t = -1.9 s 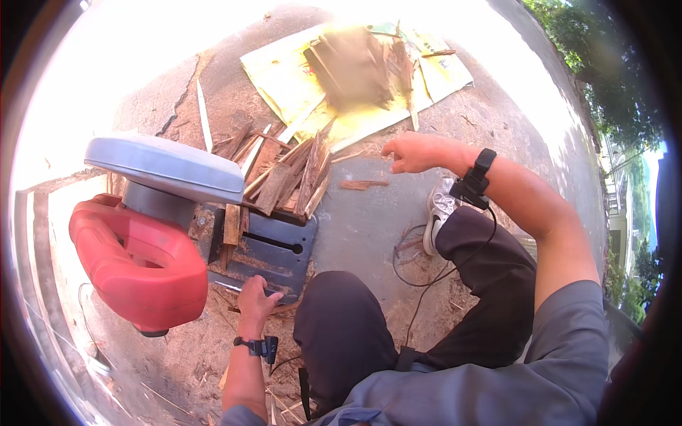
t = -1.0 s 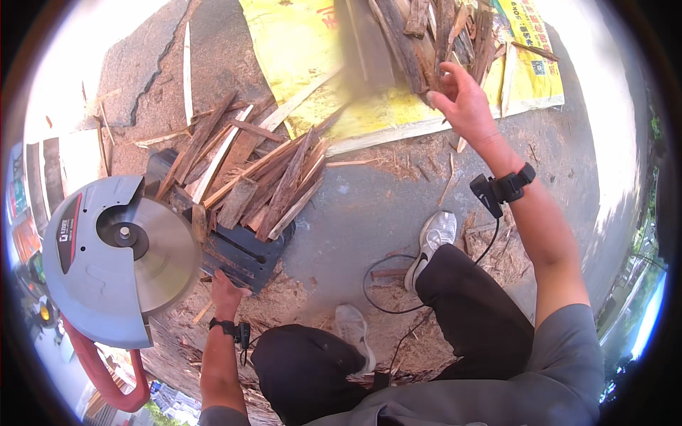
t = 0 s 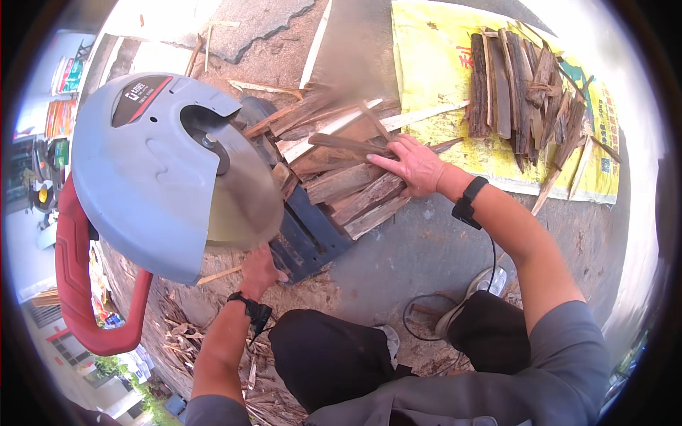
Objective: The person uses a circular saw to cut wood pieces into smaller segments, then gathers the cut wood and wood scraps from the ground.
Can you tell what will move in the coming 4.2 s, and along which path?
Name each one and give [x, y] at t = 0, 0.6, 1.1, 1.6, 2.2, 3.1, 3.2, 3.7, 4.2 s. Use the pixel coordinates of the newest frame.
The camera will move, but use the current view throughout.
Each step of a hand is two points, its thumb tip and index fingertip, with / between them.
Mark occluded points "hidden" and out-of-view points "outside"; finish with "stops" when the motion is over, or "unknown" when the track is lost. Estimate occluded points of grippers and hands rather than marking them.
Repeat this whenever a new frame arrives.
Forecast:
bunch of dark wood slats: [357, 179] [375, 171] [568, 79] [563, 103] stops
handful of short wood offcuts: hidden [385, 209] [385, 209] [385, 209] [366, 190] [577, 101] stops
flat reddish-brown board: [330, 155] [330, 155] [330, 155] [330, 155] [330, 155] [330, 155] [330, 155] [367, 175] [485, 114]
right hand: [394, 197]/[370, 151] [412, 196]/[380, 155] [554, 107]/[582, 79] [397, 217]/[379, 169] [388, 187]/[375, 158] [524, 110]/[544, 86] [458, 149]/[467, 125] [370, 203]/[385, 167] [483, 138]/[494, 136]

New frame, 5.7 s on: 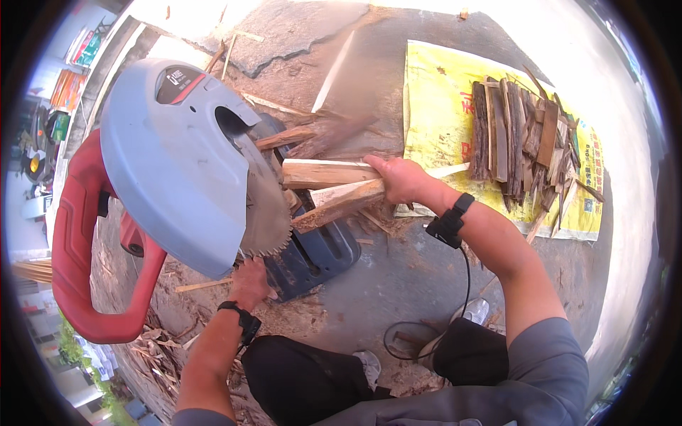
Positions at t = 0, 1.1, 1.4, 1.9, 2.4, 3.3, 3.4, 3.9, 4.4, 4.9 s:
bunch of long pale wood planks: [346, 183] [547, 144] [533, 142] [548, 131] [532, 127] stops
short tan wood slat: hidden [359, 273] [359, 273] [359, 273] [359, 273] [330, 174] [333, 171] [440, 152] [526, 115] [526, 115]
left hand: [274, 294]/[255, 265] [264, 291]/[247, 257] [263, 293]/[246, 254] [264, 295]/[246, 263] [271, 290]/[256, 261] [274, 295]/[258, 268] [274, 294]/[257, 266] [273, 293]/[256, 262] [273, 296]/[259, 273] [275, 303]/[260, 277]
right hand: [386, 185]/[367, 155] [532, 181]/[537, 161] [522, 161]/[535, 149] [547, 113]/[564, 110] [386, 264]/[371, 246] [350, 192]/[341, 163] [356, 190]/[348, 161] [445, 157]/[448, 138] [379, 150]/[369, 105] [349, 139]/[337, 125]

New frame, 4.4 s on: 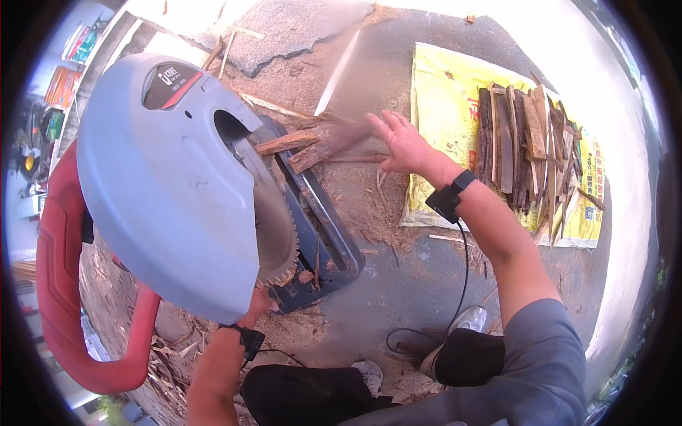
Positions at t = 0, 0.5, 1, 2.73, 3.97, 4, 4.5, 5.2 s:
bunch of bark-covered sticks: [325, 144] [316, 149] [347, 142] [521, 140] [521, 140] [521, 140] [521, 140] hidden
short chunky wood block: [279, 272] [279, 272] [279, 272] [279, 272] [299, 286] [299, 288] [340, 307] hidden
left hand: [272, 307]/[257, 282] [274, 314]/[257, 287] [269, 313]/[252, 276] [267, 299]/[253, 274] [274, 303]/[257, 271] [273, 303]/[257, 272] [253, 312]/[232, 293] [245, 297]/[232, 278]
right hand: [382, 158]/[374, 112] [350, 146]/[339, 131] [377, 170]/[372, 155] [382, 202]/[381, 176] [320, 292]/[307, 276] [321, 295]/[307, 279] [372, 308]/[348, 291] [566, 226]/[572, 212]

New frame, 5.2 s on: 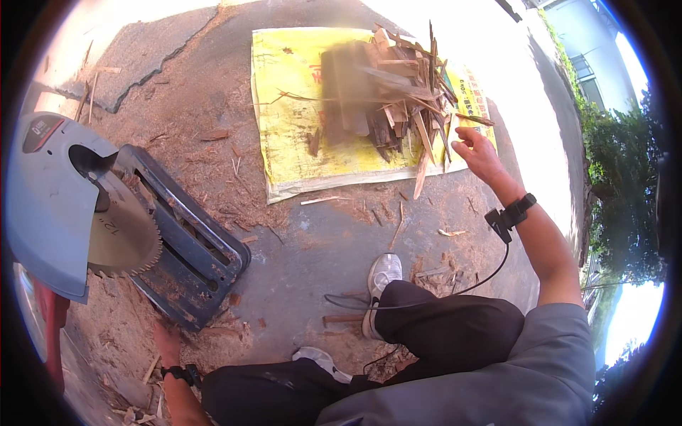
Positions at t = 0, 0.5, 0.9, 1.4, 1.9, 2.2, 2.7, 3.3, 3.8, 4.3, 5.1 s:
pointed tan wood stick: [420, 177] [419, 178] [417, 162] [421, 156] stops
short whitish wood slat: [454, 136] [454, 136] [454, 136] [452, 139] [451, 117] stops
long thin pale wood strip: [151, 368] hidden hidden hidden hidden hidden [294, 278] [345, 193] [365, 198] [335, 218] [330, 146]
dark brown wood splinter: hidden hidden hidden hidden hidden [204, 295] [297, 198] [402, 155] [435, 131] [339, 163] [372, 138]
left hand: [178, 330]/[158, 315] [188, 358]/[179, 351] [184, 355]/[177, 349] [185, 357]/[177, 353] [188, 360]/[181, 357] [225, 322]/[215, 316] [299, 242]/[295, 229] [335, 223]/[322, 202] [336, 241]/[325, 242] [314, 242]/[294, 241] [270, 189]/[243, 171]
right hand: [452, 143]/[455, 130] [413, 185]/[418, 177] [412, 163]/[413, 156] [439, 169]/[448, 164] [431, 143]/[435, 136] [385, 173]/[389, 154] [361, 213]/[351, 192] [370, 166]/[360, 172] [402, 144]/[397, 149] [375, 186]/[376, 182] [403, 179]/[399, 167]

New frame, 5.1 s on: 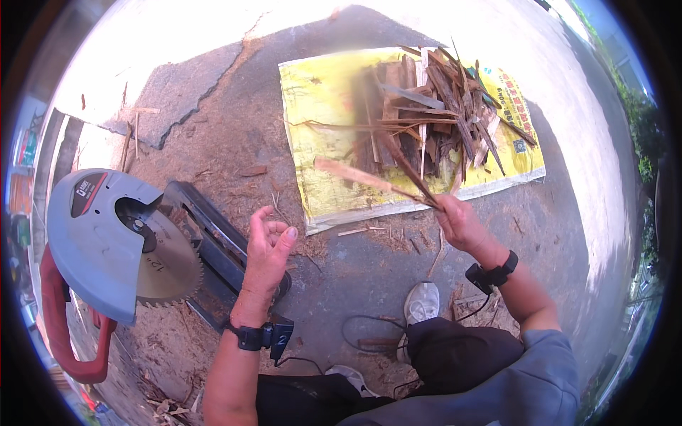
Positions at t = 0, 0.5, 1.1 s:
long thin pale wood strip: [362, 178] [426, 76] [426, 76]
left hand: [297, 230]/[275, 210] [320, 261]/[310, 245] [319, 269]/[310, 252]
right hand: [434, 211]/[430, 199] [412, 132]/[411, 113] [376, 139]/[378, 135]

